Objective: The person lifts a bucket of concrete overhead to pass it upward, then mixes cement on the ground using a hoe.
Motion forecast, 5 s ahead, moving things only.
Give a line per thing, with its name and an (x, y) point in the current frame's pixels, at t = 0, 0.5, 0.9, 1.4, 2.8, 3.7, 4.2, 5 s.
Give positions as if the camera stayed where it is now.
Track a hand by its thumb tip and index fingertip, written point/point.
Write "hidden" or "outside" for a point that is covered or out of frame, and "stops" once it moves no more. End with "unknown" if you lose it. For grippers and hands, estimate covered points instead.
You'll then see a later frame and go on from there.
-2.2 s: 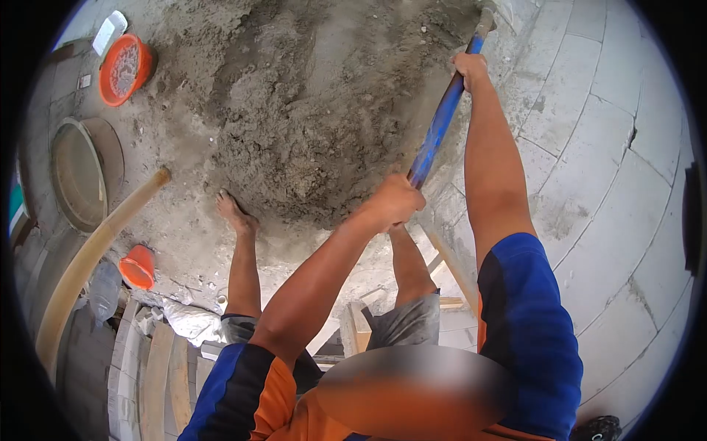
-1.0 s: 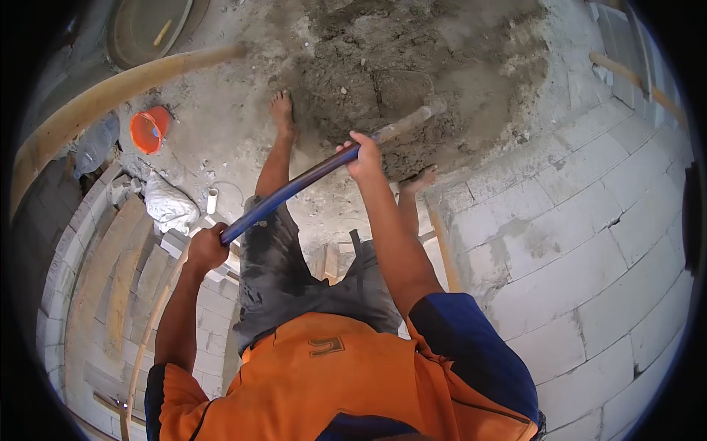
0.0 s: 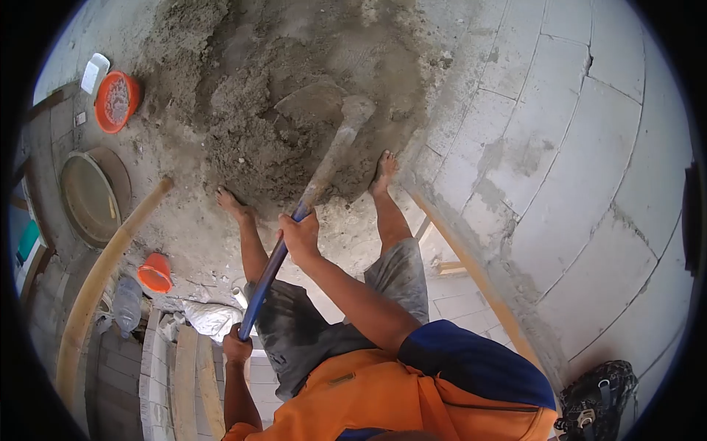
hoe with a blue handle: (300, 214) (435, 67) (382, 105) (261, 226) (362, 154) (379, 153) (439, 153) (267, 231)
left hand: (246, 334)/(244, 326) (380, 156)/(375, 150) (321, 219)/(320, 209) (218, 345)/(218, 341) (274, 234)/(272, 231) (310, 261)/(311, 254) (415, 256)/(407, 248) (177, 335)/(176, 328)
right hand: (283, 211)/(295, 207) (437, 44)/(438, 46) (387, 79)/(388, 84) (241, 233)/(251, 229) (376, 133)/(377, 133) (379, 131)/(380, 133) (439, 130)/(437, 134) (273, 207)/(279, 209)

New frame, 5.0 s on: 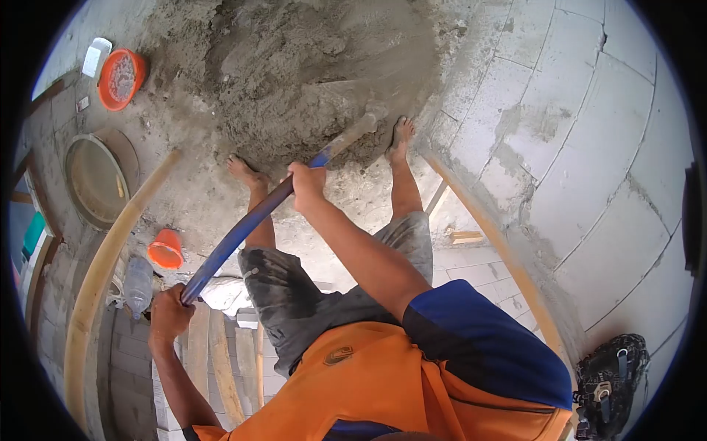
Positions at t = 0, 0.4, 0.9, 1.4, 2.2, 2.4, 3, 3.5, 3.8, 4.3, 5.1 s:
hoe with a blue handle: (286, 189) (308, 171) (414, 59) (292, 117) (252, 48) outside (224, 38) (307, 137) (328, 101) (276, 35) (300, 242)
left hand: (189, 305)/(188, 297) (241, 284)/(239, 278) (343, 141)/(343, 139) (237, 267)/(236, 258) (249, 180)/(247, 175) (246, 67)/(243, 62) (266, 131)/(265, 129) (349, 264)/(346, 262) (339, 231)/(334, 227) (287, 159)/(284, 151) (269, 351)/(266, 351)
right hand: (292, 165)/(298, 167) (305, 153)/(315, 151) (423, 41)/(425, 42) (294, 93)/(299, 93) (234, 28)/(252, 18) outside (215, 17)/outside (300, 159)/(310, 144) (303, 121)/(313, 107) (273, 14)/(281, 15) (265, 223)/(279, 218)

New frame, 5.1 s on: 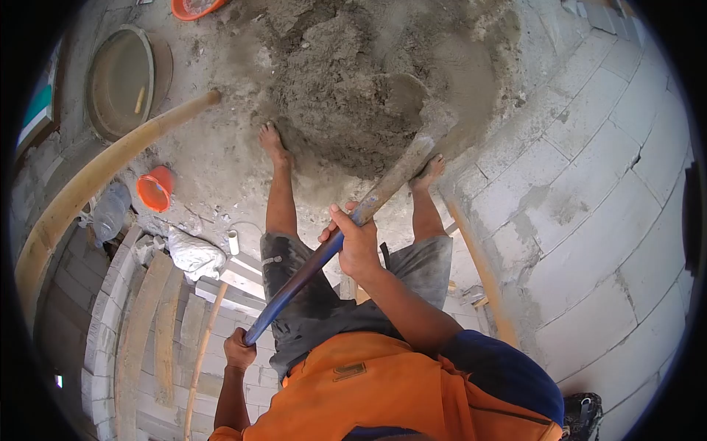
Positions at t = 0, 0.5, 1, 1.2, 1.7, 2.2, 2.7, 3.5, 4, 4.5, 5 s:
hoe with a blue handle: (337, 237) (351, 130) (331, 169) (362, 191) (484, 109) (343, 159) (320, 43) (335, 29) (360, 129) outside outside
left hand: (249, 337)/(246, 335) (269, 256)/(267, 250) (260, 292)/(257, 287) (263, 282)/(261, 276) (386, 156)/(385, 151) (239, 272)/(238, 268) (287, 188)/(284, 184) (346, 174)/(342, 171) (377, 262)/(373, 262) (356, 105)/(353, 103) (361, 99)/(360, 97)
right hand: (329, 207)/(341, 208) (351, 99)/(361, 101) (333, 142)/(343, 140) (378, 153)/(386, 155) (491, 93)/(491, 94) (352, 129)/(366, 129) (310, 10)/(323, 5) (316, 2)/outside (348, 91)/(356, 85) outside outside

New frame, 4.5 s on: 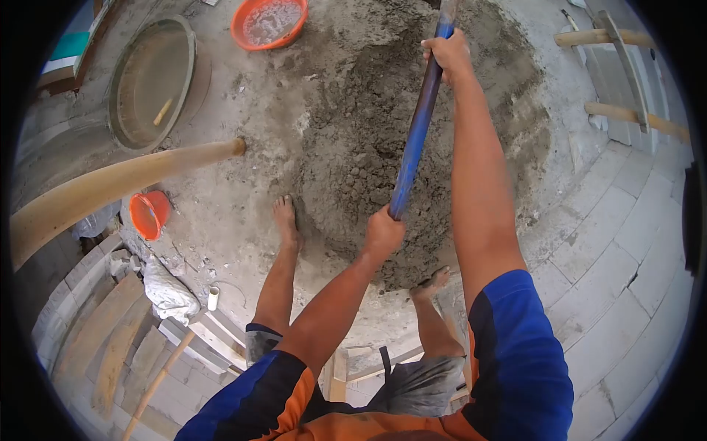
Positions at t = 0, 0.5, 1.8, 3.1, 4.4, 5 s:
hoe with a blue handle: (433, 76) (420, 86) (377, 71) (479, 154) (365, 282) (385, 230)
left hand: (400, 223)/(396, 217) (418, 227)/(414, 223) (381, 187)/(379, 186) (427, 274)/(422, 262) (297, 377)/(294, 369) (347, 373)/(342, 370)
right hand: (424, 45)/(436, 42) (413, 53)/(422, 55) (376, 39)/(385, 32) (477, 123)/(487, 119) (364, 260)/(383, 253) (377, 245)/(393, 235)

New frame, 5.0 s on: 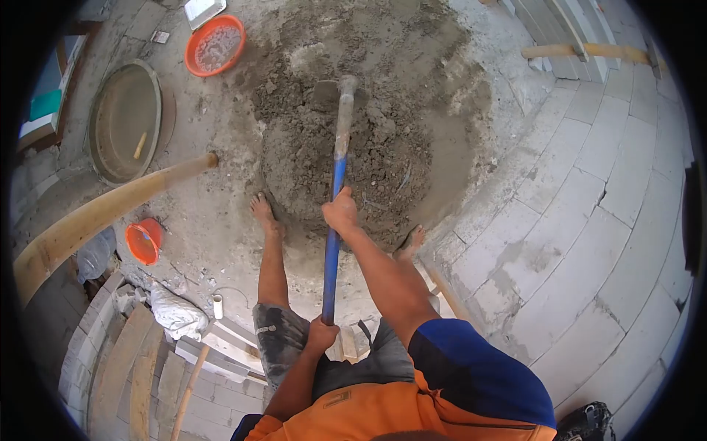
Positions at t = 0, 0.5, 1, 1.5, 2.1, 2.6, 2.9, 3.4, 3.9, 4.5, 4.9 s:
hoe with a blue handle: (337, 193) (419, 109) (419, 92) (383, 183) (461, 107) (437, 137) (371, 207) (305, 247) (283, 80) (295, 196) (345, 263)
left hand: (337, 327)/(333, 325) (384, 200)/(380, 192) (406, 153)/(401, 151) (349, 325)/(346, 321) (418, 187)/(415, 181) (389, 237)/(385, 234) (293, 315)/(291, 308) (249, 343)/(246, 341) (302, 194)/(301, 192) (359, 303)/(349, 301) (396, 366)/(390, 366)
right hand: (331, 205)/(344, 195) (417, 89)/(429, 86) (414, 76)/(433, 71) (375, 189)/(385, 184) (459, 89)/(468, 89) (434, 116)/(438, 120) (375, 182)/(383, 183) (292, 224)/(298, 227) (280, 58)/(287, 45) (282, 167)/(291, 152) (334, 254)/(343, 237)

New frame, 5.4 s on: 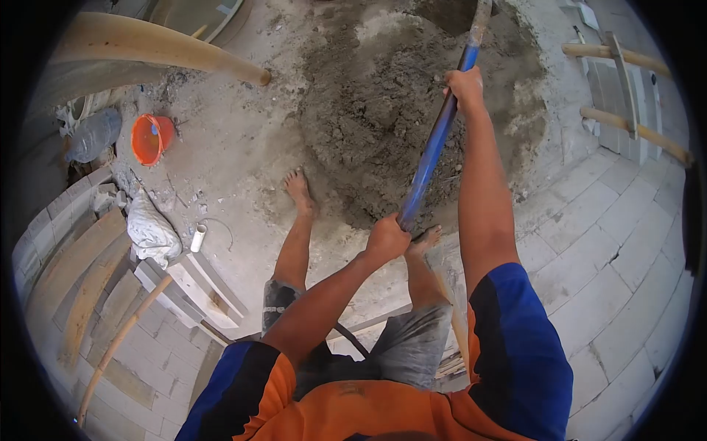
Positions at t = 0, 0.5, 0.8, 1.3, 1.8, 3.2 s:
hoe with a blue handle: (450, 107) (421, 201) (407, 265) (416, 205) (416, 215) (589, 168)
left hand: (402, 236)/(398, 228) (357, 323)/(353, 314) (294, 387)/(291, 382) (352, 331)/(348, 323) (357, 344)/(350, 334) (590, 226)/(562, 251)
right hand: (448, 77)/(460, 74) (423, 175)/(435, 171) (397, 269)/(415, 263) (416, 189)/(430, 185) (408, 235)/(418, 222) (659, 224)/(656, 223)

